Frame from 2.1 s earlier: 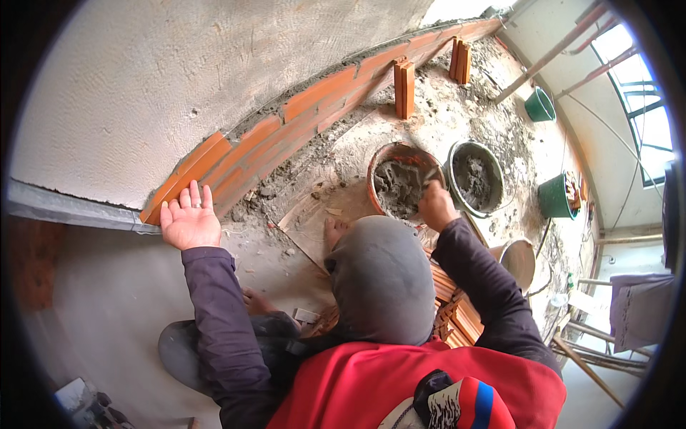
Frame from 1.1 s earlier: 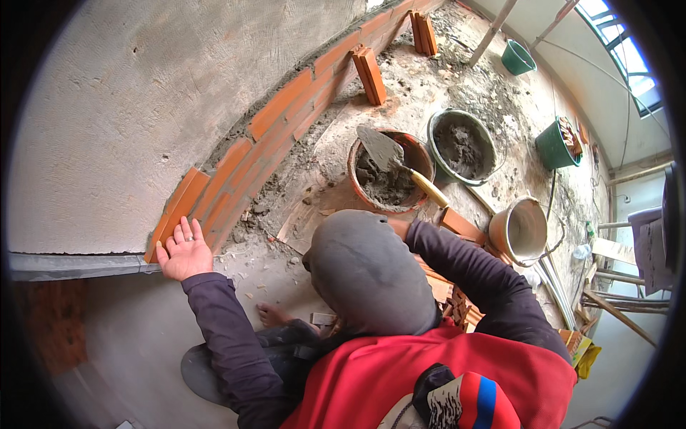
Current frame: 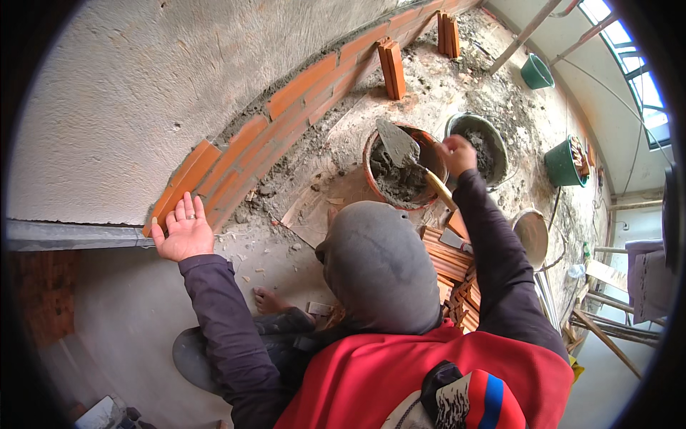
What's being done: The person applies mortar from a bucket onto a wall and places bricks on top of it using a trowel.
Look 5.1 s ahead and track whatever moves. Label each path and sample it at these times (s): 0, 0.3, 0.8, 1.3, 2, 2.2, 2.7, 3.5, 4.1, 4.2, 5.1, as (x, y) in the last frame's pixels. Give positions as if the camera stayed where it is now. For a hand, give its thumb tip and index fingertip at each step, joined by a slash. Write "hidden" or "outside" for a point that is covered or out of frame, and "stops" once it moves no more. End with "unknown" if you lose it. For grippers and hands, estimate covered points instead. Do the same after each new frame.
trowel with wooden handle: (406, 152) (406, 152) (406, 152) (406, 152) (406, 152) (447, 119) (400, 148) (404, 153) (397, 143) (413, 141) (322, 56)
right hand: (440, 142)/(445, 147) (482, 120)/(487, 110) (396, 219)/(381, 201) (393, 209)/(387, 202) (436, 193)/(443, 181) (441, 185)/(453, 168) (428, 192)/(431, 183) (424, 206)/(422, 204) (424, 191)/(427, 182) (417, 197)/(417, 191) (365, 164)/(321, 183)

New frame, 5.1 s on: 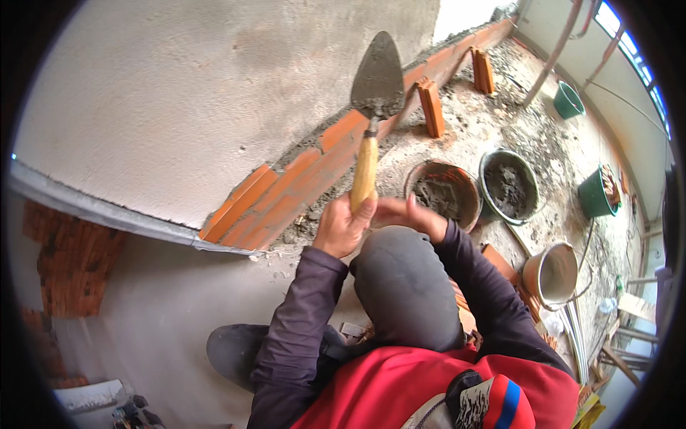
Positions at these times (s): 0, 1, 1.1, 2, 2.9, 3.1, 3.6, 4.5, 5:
trowel with wooden handle: (376, 97) (464, 189) (452, 211) (494, 179) (446, 220) (449, 229) (481, 250) (548, 229) (559, 285)
left hand: (376, 200)/(373, 204) (333, 206)/(351, 222) (326, 206)/(345, 222) (310, 217)/(321, 226) (276, 259)/(276, 257) (278, 261)/(278, 255) (281, 267)/(276, 259) (235, 286)/(237, 273) (225, 287)/(225, 280)
right hand: (410, 193)/(372, 208) (459, 240)/(466, 229) (447, 264)/(454, 255) (478, 225)/(484, 217) (429, 266)/(439, 257) (434, 277)/(442, 267) (469, 298)/(477, 284) (558, 263)/(563, 260) (568, 303)/(573, 304)

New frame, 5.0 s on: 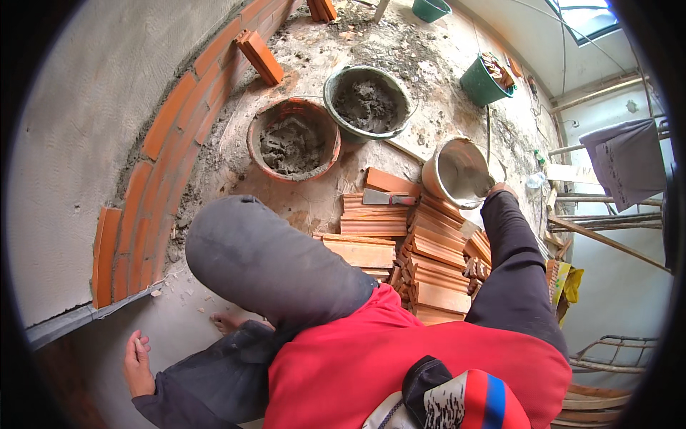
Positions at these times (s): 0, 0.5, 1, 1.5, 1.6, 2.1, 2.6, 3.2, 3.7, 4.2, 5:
trowel with wooden handle: (472, 180) (458, 182) (455, 181) (482, 167) (467, 152) (261, 88) (111, 225) (99, 242) (108, 199) (113, 181) (97, 262)
left hand: (137, 340)/(138, 332) (137, 336)/(139, 331) (138, 335)/(140, 328) (144, 333)/(144, 321) (145, 339)/(143, 326) (155, 333)/(152, 324) (150, 329)/(151, 322) (147, 330)/(147, 321) unknown
right hand: (491, 194)/(497, 193) (471, 190)/(476, 189) (463, 198)/(468, 202) (493, 192)/(497, 193) (487, 180)/(490, 180) (322, 89)/(332, 84) (112, 188)/(120, 170) (88, 205)/(97, 194) (105, 154)/(115, 144) (114, 138)/(122, 123) (90, 227)/(96, 214)

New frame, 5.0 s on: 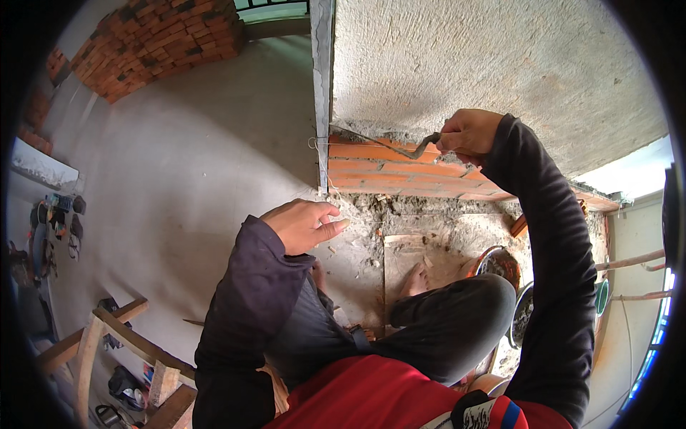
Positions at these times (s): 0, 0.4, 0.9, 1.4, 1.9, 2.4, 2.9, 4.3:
trowel with wooden handle: (397, 149) (444, 161) (387, 170) (442, 171) (457, 171) (448, 174) (390, 161) (496, 309)
right hand: (442, 147)/(455, 156) (490, 168)/(499, 179) (434, 175)/(445, 175) (484, 180)/(492, 192) (496, 182)/(502, 189) (494, 187)/(495, 183) (438, 172)/(446, 170) (491, 339)/(483, 344)

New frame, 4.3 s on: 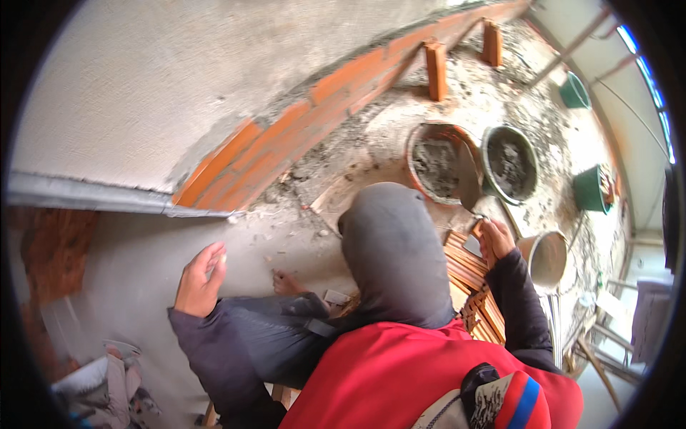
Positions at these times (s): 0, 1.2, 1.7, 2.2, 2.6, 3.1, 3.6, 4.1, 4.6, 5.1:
trowel with wooden handle: (469, 188) (277, 34) (243, 53) (334, 196) (315, 222) (314, 223) (322, 56) (301, 47) (301, 42) (421, 61)
left hand: (224, 258)/(222, 244) (183, 186)/(222, 163) (186, 184)/(223, 162) (180, 185)/(222, 164) (179, 184)/(221, 165) (182, 185)/(222, 165) (211, 163)/(247, 147) (209, 164)/(245, 146) stops
right hand: (486, 220)/(482, 230) (244, 112)/(237, 98) (220, 122)/(218, 115) (290, 160)/(273, 166) (297, 166)/(277, 177) (293, 167)/(276, 174) (261, 103)/(261, 91) (252, 103)/(251, 94) (255, 96)/(249, 93) (374, 74)/(369, 75)

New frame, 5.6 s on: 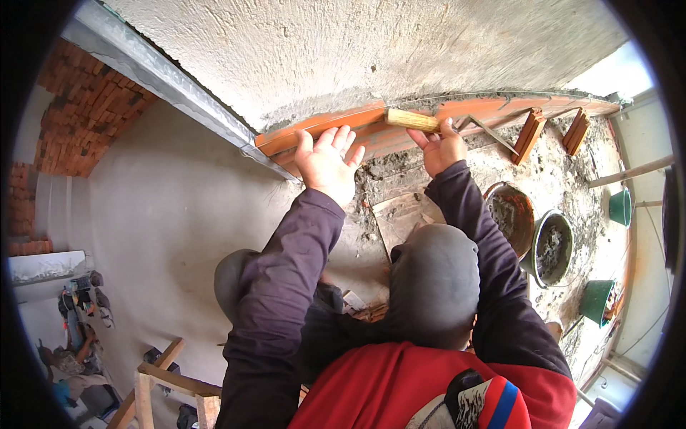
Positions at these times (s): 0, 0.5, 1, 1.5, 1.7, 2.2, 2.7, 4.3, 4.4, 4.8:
trowel with wooden handle: (480, 127) (480, 123) (488, 126) (489, 119) (513, 122) (486, 67) (478, 72) (412, 148) (408, 151) (367, 154)
left hand: (297, 128)/(337, 129) (301, 128)/(338, 129) (301, 135)/(327, 132) (300, 134)/(324, 131) (296, 135)/(324, 132) (295, 134)/(323, 130) (283, 136)/(315, 134) (215, 284)/(210, 267) (215, 284)/(210, 267) (217, 279)/(213, 264)
right hand: (447, 119)/(437, 116) (450, 119)/(437, 116) (458, 120)/(446, 117) (454, 115)/(446, 110) (467, 114)/(463, 108) (415, 81)/(416, 74) (430, 120)/(425, 109) (446, 160)/(450, 151) (445, 162)/(449, 153) (410, 161)/(413, 151)

